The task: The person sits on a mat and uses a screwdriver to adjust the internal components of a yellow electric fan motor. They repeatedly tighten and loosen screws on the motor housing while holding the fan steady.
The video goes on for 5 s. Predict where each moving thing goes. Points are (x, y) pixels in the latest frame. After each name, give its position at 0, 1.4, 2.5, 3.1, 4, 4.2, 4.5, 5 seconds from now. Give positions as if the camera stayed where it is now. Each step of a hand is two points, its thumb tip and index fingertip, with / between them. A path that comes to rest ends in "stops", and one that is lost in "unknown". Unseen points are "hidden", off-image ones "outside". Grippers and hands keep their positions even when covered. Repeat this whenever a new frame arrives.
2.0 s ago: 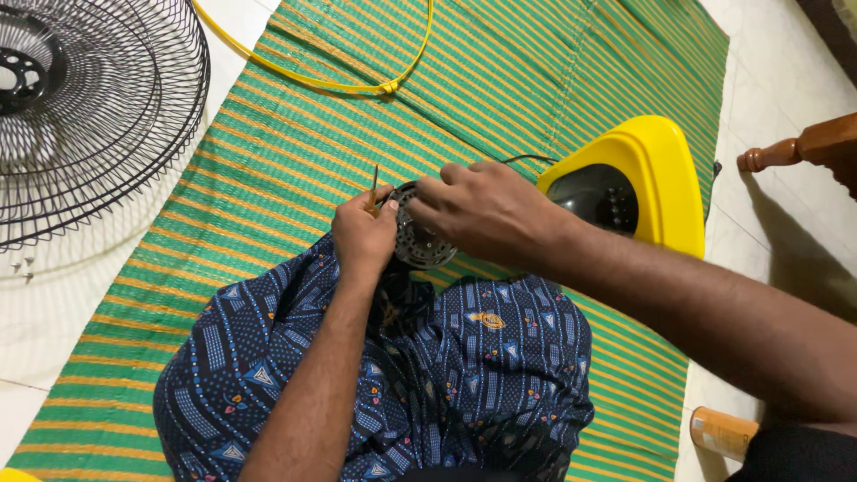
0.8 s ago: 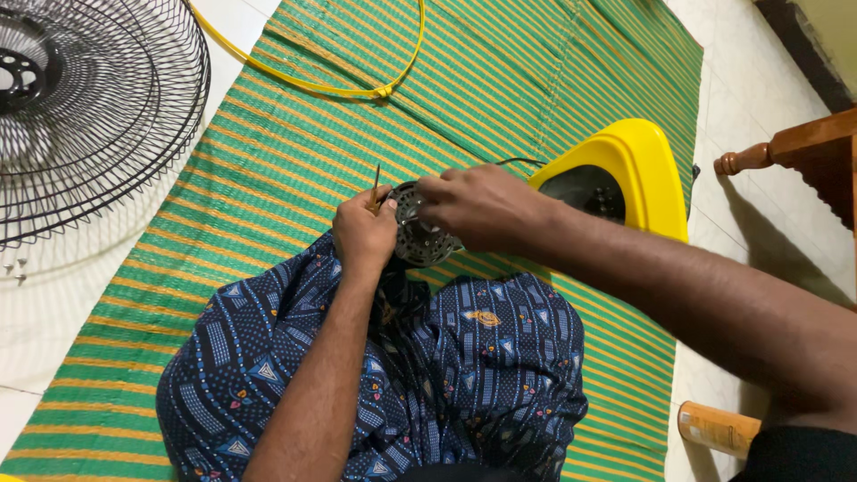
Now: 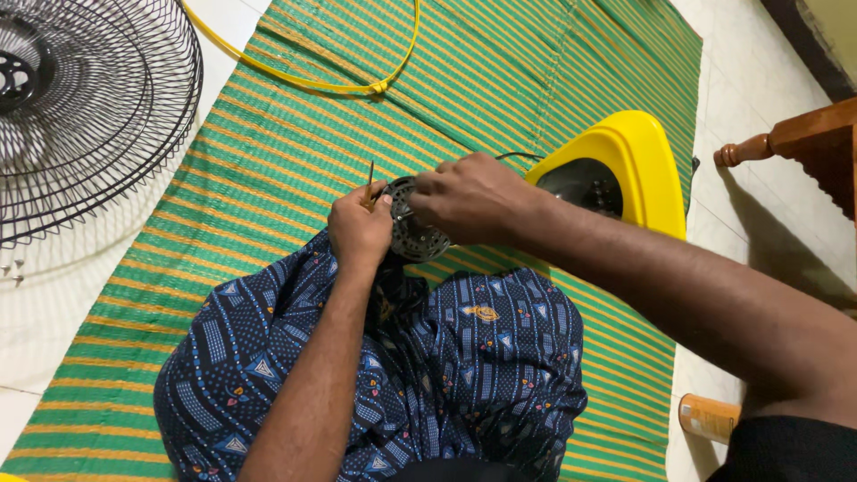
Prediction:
yellow and black table fan body: (565, 187) (564, 212) (538, 206) (540, 204) (540, 199) (540, 193) stops
black-handled screwdriver: hidden (514, 210) (455, 238) (455, 234) (453, 236) (459, 232) (454, 232) (451, 232)
small amber-handled screwdriver: (368, 191) (300, 224) (359, 210) stops
left hand: (389, 198)/(382, 185) (324, 219)/(326, 221) (379, 197)/(372, 190) stops
right hand: (423, 216)/(425, 206) (504, 222)/(510, 201) (464, 247)/(461, 234) (458, 242)/(464, 229) (456, 247)/(465, 227) (457, 248)/(464, 218) (468, 243)/(464, 234) (471, 237)/(454, 227)

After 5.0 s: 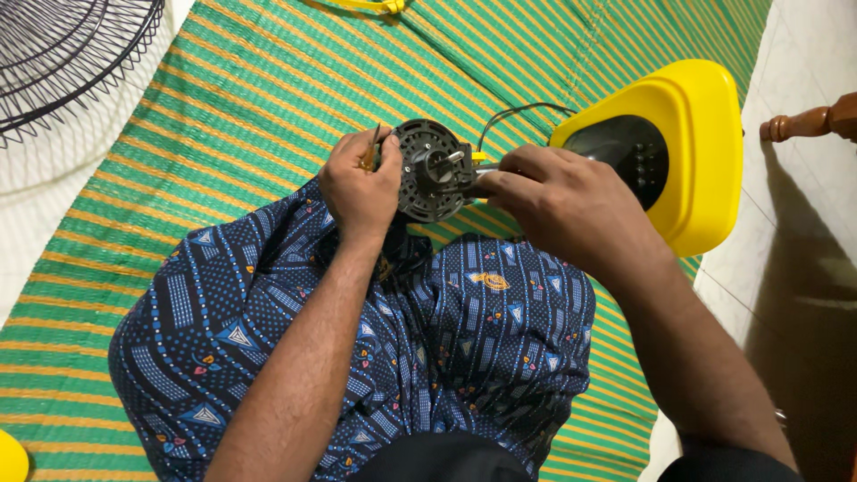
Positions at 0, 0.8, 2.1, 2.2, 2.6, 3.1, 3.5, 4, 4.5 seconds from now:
right hand: (500, 200)/(480, 185) (498, 203)/(484, 182) (502, 201)/(483, 181) (504, 204)/(484, 184) (493, 207)/(483, 173) (484, 209)/(503, 187) (495, 206)/(493, 183) (492, 208)/(496, 174) (481, 208)/(509, 188)

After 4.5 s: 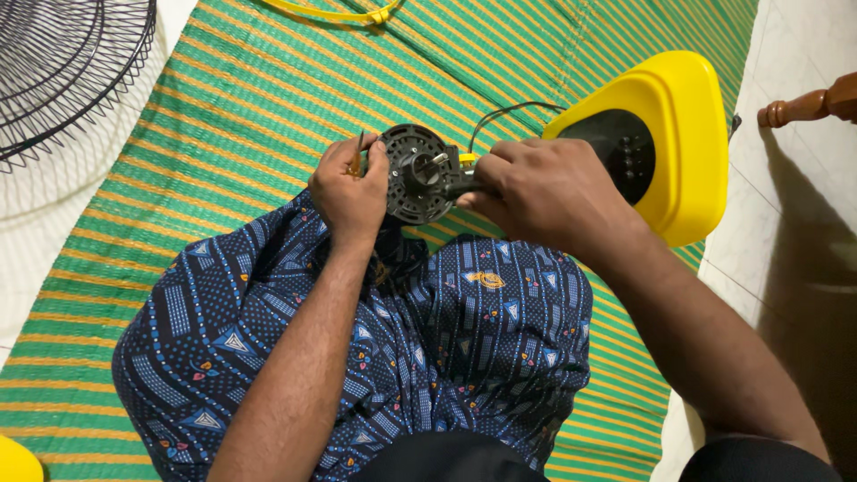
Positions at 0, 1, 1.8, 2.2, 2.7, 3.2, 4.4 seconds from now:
yellow and black table fan body: (580, 134) (581, 129) (584, 136) (584, 146) (572, 169) stops
black-handled screwdriver: (466, 186) (467, 186) (468, 192) (465, 190) (432, 193) (474, 183) (466, 188)
right hand: (466, 207)/(493, 186) (458, 209)/(478, 175) (461, 212)/(474, 165) (461, 210)/(457, 157) (437, 206)/(436, 177) (465, 195)/(490, 156) (431, 198)/(463, 152)

